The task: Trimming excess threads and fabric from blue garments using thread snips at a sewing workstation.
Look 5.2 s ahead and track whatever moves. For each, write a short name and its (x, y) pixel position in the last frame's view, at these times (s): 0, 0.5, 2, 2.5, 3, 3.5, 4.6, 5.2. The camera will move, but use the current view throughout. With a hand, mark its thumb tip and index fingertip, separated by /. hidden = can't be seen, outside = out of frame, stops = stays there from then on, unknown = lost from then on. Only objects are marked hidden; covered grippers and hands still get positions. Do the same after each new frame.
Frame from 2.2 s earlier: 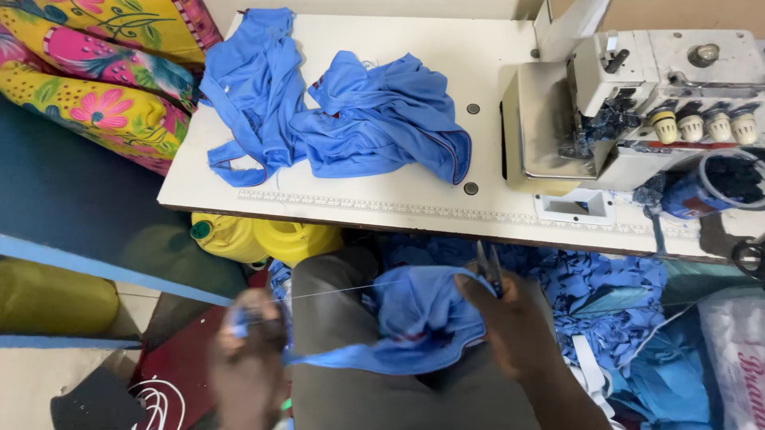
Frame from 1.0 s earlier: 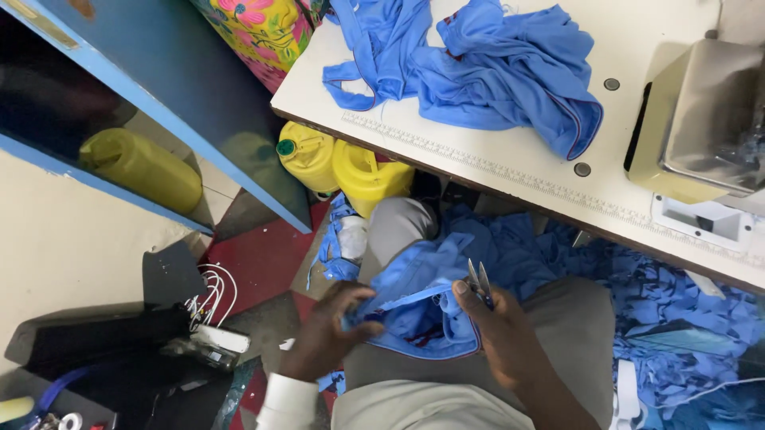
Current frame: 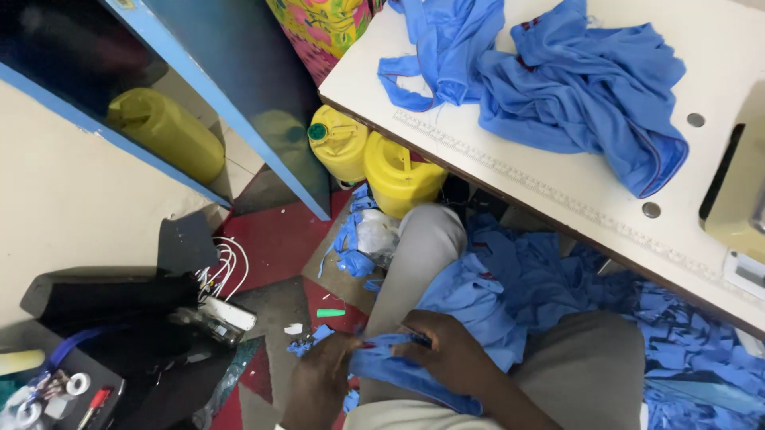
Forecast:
blue garment with red stripes: (448, 320) (448, 330) (480, 322) (492, 321) (457, 322) (448, 320) (464, 320) (470, 312)
thread snips: (415, 336) (443, 300) (464, 304) (465, 303) (572, 284) (484, 344) hidden (515, 292)
left hand: (346, 355)/(361, 346) (272, 311)/(269, 288) (335, 280)/(343, 286) (444, 313)/(446, 321) (362, 276)/(371, 288) (361, 271)/(367, 293) (450, 333)/(441, 338) (320, 284)/(326, 316)
right hand: (392, 349)/(379, 327) (424, 300)/(438, 319) (444, 311)/(447, 323) (445, 307)/(445, 316) (548, 280)/(542, 287) (460, 346)/(461, 354) (486, 329)/(477, 306) (498, 294)/(493, 289)

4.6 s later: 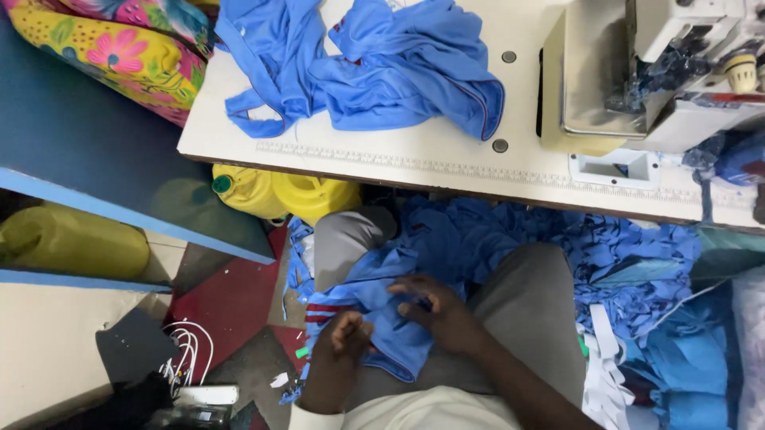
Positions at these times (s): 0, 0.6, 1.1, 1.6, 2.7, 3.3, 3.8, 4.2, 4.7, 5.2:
blue garment with red stripes: (380, 308) (361, 303) (341, 306) (338, 285) (355, 278) (368, 272) (355, 268) (376, 277) (363, 266) (350, 266)
thread snips: hidden (416, 264) (390, 288) (366, 292) (395, 260) (405, 265) (402, 271) (408, 278) (414, 268) (404, 283)
left hand: (371, 326)/(365, 334) (175, 342)/(188, 370) (90, 376)/(81, 381) (236, 253)/(244, 252) (342, 283)/(353, 307) (359, 284)/(367, 275) (357, 277)/(356, 285) (348, 324)/(357, 311) (294, 307)/(318, 310) (340, 288)/(346, 285)
right hand: (399, 308)/(389, 291) (398, 273)/(399, 269) (375, 298)/(380, 301) (343, 317)/(369, 315) (373, 275)/(369, 267) (385, 277)/(388, 282) (371, 283)/(368, 290) (385, 295)/(379, 291) (380, 278)/(374, 273) (366, 289)/(365, 278)

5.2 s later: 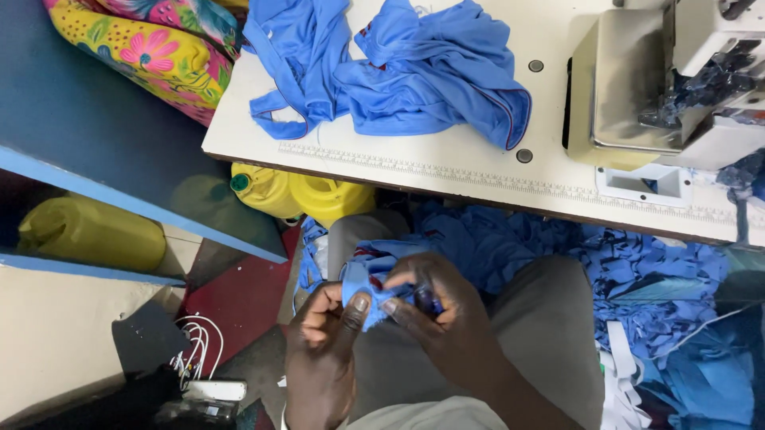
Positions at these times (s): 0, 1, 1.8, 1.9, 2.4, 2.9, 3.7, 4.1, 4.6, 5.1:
blue garment with red stripes: (373, 275) (386, 275) (394, 268) (394, 268) (394, 265) (390, 265) (392, 267) (393, 274) (388, 276) (390, 279)
thread snips: (428, 295) (395, 315) (408, 309) (409, 309) (425, 322) (408, 312) (408, 300) (414, 303) (422, 308) (447, 292)
left hand: (362, 297)/(367, 294) (381, 306)/(370, 312) (392, 304)/(374, 311) (398, 301)/(382, 311) (399, 310)/(376, 319) (392, 306)/(375, 314) (399, 314)/(390, 321) (375, 315)/(360, 313) (383, 300)/(381, 327) (370, 294)/(393, 318)
right hand: (390, 300)/(388, 288) (405, 320)/(386, 318) (420, 316)/(402, 325) (417, 317)/(403, 324) (420, 299)/(411, 336) (419, 316)/(403, 317) (415, 303)/(420, 329) (416, 317)/(424, 296) (401, 308)/(402, 306) (421, 289)/(419, 292)

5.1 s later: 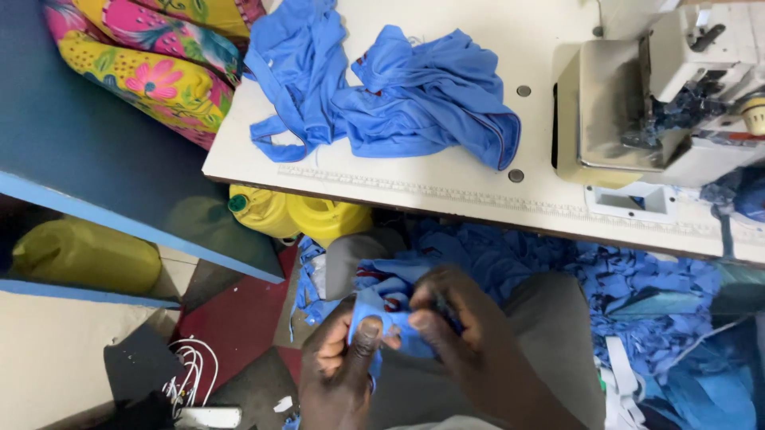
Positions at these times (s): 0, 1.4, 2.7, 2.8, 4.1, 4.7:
thread snips: (445, 313) (422, 350) (434, 330) (430, 327) (414, 310) (432, 324)
left hand: (370, 317)/(392, 340) (388, 329)/(397, 314) (385, 327)/(396, 320) (380, 324)/(388, 322) (354, 314)/(365, 314) (374, 322)/(381, 309)
right hand: (419, 311)/(417, 313) (407, 353)/(385, 333) (406, 332)/(397, 319) (406, 327)/(394, 317) (392, 320)/(393, 314) (400, 327)/(401, 337)

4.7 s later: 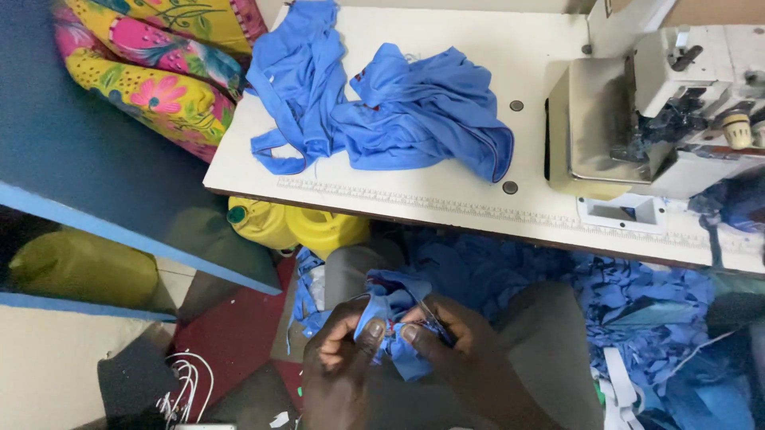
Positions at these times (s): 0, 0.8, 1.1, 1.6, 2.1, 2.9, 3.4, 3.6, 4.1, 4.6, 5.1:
blue garment with red stripes: (392, 311) (402, 301) (403, 303) (405, 297) (410, 294) (398, 301) (396, 310) (396, 310) (396, 305) stops
thread snips: (436, 324) (408, 346) (407, 346) (404, 340) (406, 333) (433, 328) (441, 332) (448, 338) (426, 344) (402, 351) (404, 349)
left hand: (381, 321)/(387, 309) (377, 321)/(389, 323) (376, 320)/(389, 324) (388, 328)/(391, 314) (399, 335)/(404, 323) (388, 328)/(389, 310) (396, 332)/(390, 331) (389, 335)/(381, 318) (375, 323)/(383, 311) (382, 324)/(394, 321) (385, 324)/(396, 326)
right hand: (406, 326)/(406, 337) (407, 358)/(387, 326) (404, 355)/(383, 327) (405, 355)/(386, 339) (411, 338)/(422, 368) (405, 328)/(404, 324) (416, 331)/(418, 328) (417, 329)/(417, 334) (438, 360)/(401, 346) (407, 362)/(391, 325) (410, 361)/(392, 327)

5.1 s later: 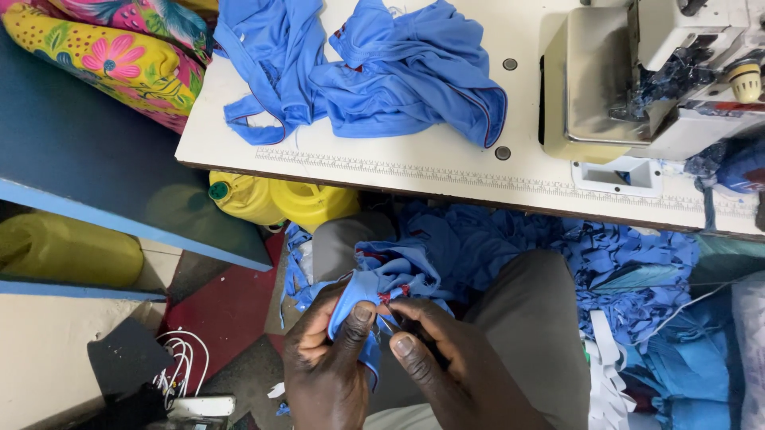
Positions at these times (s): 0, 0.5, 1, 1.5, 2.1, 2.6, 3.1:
blue garment with red stripes: (385, 277) (386, 276) (388, 276) (387, 287) (387, 290) (387, 284) (354, 312)
thread snips: (391, 327) (393, 324) (396, 318) (457, 312) (428, 316) (475, 285) (386, 315)
left hand: (369, 303)/(382, 304) (371, 301)/(385, 303) (384, 310)/(379, 292) (373, 311)/(381, 299) (382, 310)/(382, 299) (236, 303)/(256, 290) (290, 310)/(313, 302)
right hand: (397, 341)/(378, 305) (398, 340)/(378, 307) (401, 329)/(393, 336) (413, 324)/(420, 299) (403, 314)/(401, 310) (446, 293)/(452, 295) (350, 340)/(364, 315)

